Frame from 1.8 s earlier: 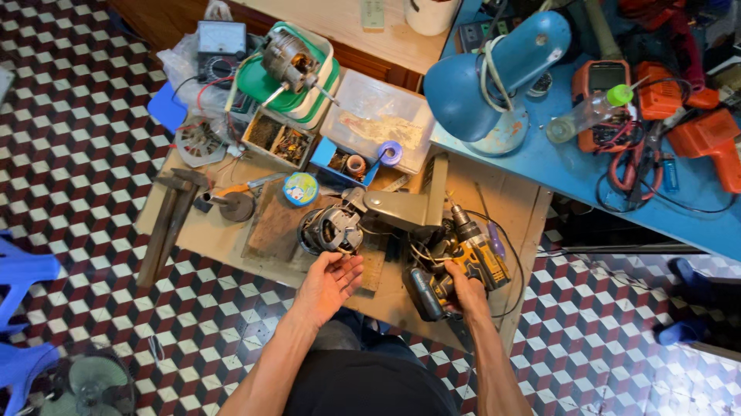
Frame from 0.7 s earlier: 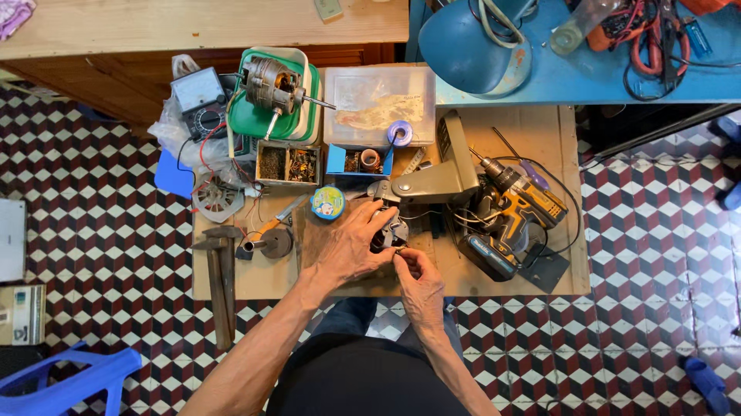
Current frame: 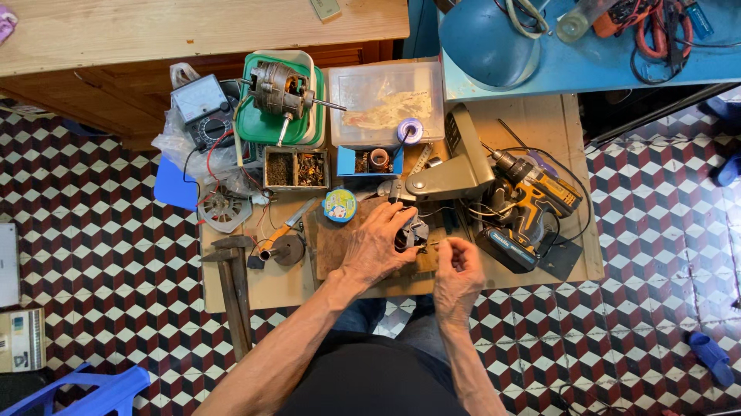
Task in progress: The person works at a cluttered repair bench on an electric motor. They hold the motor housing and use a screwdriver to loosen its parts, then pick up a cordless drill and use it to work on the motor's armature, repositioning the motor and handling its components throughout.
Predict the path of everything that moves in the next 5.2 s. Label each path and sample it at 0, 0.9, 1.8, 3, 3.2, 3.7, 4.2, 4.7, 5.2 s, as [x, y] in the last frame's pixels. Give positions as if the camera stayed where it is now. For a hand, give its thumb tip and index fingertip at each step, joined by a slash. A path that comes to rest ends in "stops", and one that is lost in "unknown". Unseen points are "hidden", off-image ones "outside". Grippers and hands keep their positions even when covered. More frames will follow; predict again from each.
round metal fan motor with rear gearbox: [403, 232] [387, 225] [388, 214] [381, 212] stops
left hand: [413, 252]/[411, 209] [306, 237]/[313, 237] [411, 239]/[367, 196] [394, 235]/[356, 202] [395, 234]/[356, 201] stops
right hand: [442, 243]/[443, 242] [373, 286]/[379, 260] [396, 246]/[399, 182] [379, 234]/[386, 186] [381, 232]/[390, 184] [381, 232]/[390, 183] stops

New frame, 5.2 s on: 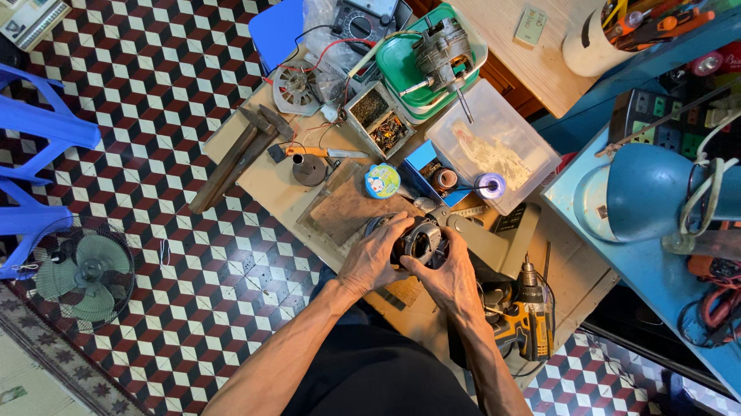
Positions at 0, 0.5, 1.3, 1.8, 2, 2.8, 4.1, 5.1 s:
round metal fan motor with rear gearbox: [416, 243] [414, 245] [415, 252] [415, 252] [408, 255] [412, 275] [408, 277] [393, 274]
olive-beige fan mounting base: [496, 244] [494, 248] [496, 272] stops
left hand: [410, 270]/[409, 219] [411, 272]/[409, 220] [409, 280]/[409, 221] [401, 282]/[421, 223] [393, 280]/[419, 226] [396, 297]/[436, 259] [390, 303]/[433, 266] [379, 296]/[426, 262]
right hand: [406, 262]/[444, 231] [452, 239]/[454, 225] [424, 289]/[443, 258] [403, 280]/[442, 239] [412, 288]/[430, 255] [416, 320]/[419, 304] [426, 313]/[424, 293] [414, 276]/[402, 270]

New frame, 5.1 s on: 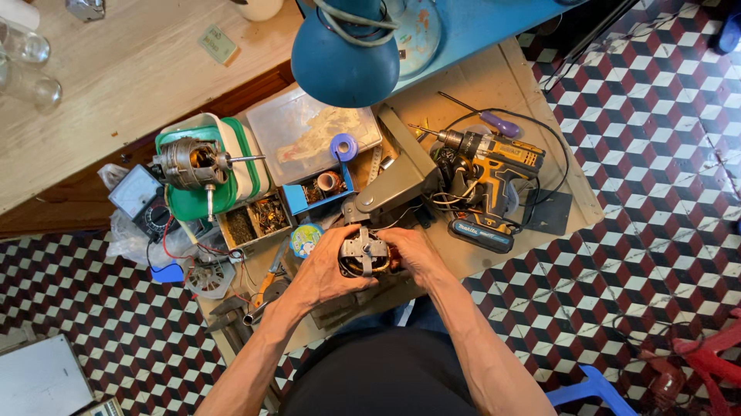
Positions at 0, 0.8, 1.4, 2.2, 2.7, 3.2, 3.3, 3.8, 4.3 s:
olive-beige fan mounting base: [401, 173] [401, 173] [401, 173] [401, 173] [387, 167] [380, 162] [377, 159] [386, 152] [378, 158]
left hand: [371, 283]/[358, 223] [364, 289]/[355, 233] [373, 280]/[319, 233] [335, 232]/[339, 229] [376, 267]/[334, 229] [368, 267]/[338, 231] [368, 266]/[339, 230] [362, 270]/[346, 228] [365, 261]/[356, 225]
right hand: [382, 232]/[375, 240] [374, 238]/[374, 244] [386, 237]/[380, 243] [386, 236]/[384, 239] [395, 190]/[401, 194] [389, 188]/[400, 189] [389, 186]/[400, 187] [382, 198]/[402, 201] [385, 188]/[401, 177]

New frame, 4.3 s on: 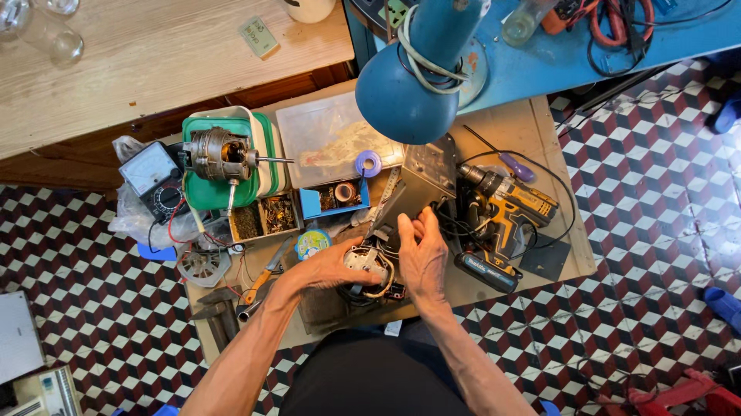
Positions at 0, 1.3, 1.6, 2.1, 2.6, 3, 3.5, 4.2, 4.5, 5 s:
round metal fan motor with rear gearbox: [367, 270] [368, 271] [365, 275] [366, 274] [372, 270] [379, 265] [388, 250] [378, 260] [378, 257] [367, 248]
olive-beige fan mounting base: [415, 196] [411, 186] [404, 174] stops
left hand: [373, 283]/[365, 243] [380, 282]/[367, 241] [378, 287]/[368, 247] [377, 289]/[356, 231] [384, 281]/[364, 233] [376, 306]/[376, 235] [388, 282]/[379, 216] [388, 293]/[358, 234] [385, 287]/[356, 230] [382, 264]/[342, 229]
right hand: [405, 217]/[420, 208] [403, 212]/[411, 203] [405, 269]/[395, 265] [373, 238]/[371, 233] [405, 272]/[390, 283] [408, 274]/[402, 283] [417, 256]/[420, 265] [415, 266]/[412, 259] [373, 279]/[396, 223] [372, 278]/[377, 212]

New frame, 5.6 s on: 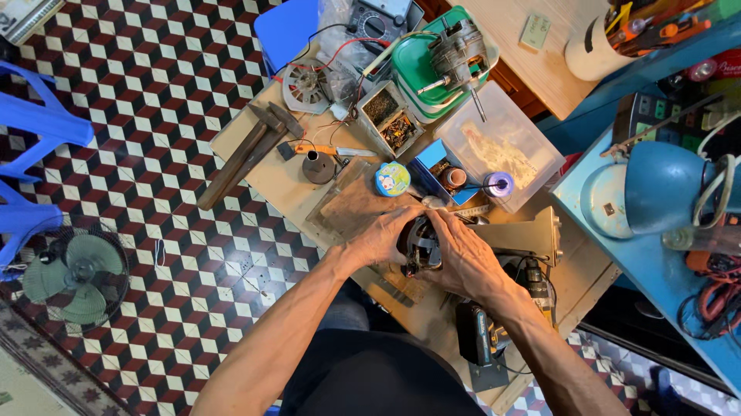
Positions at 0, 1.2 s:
right hand: [419, 280]/[432, 208] [440, 262]/[441, 201]

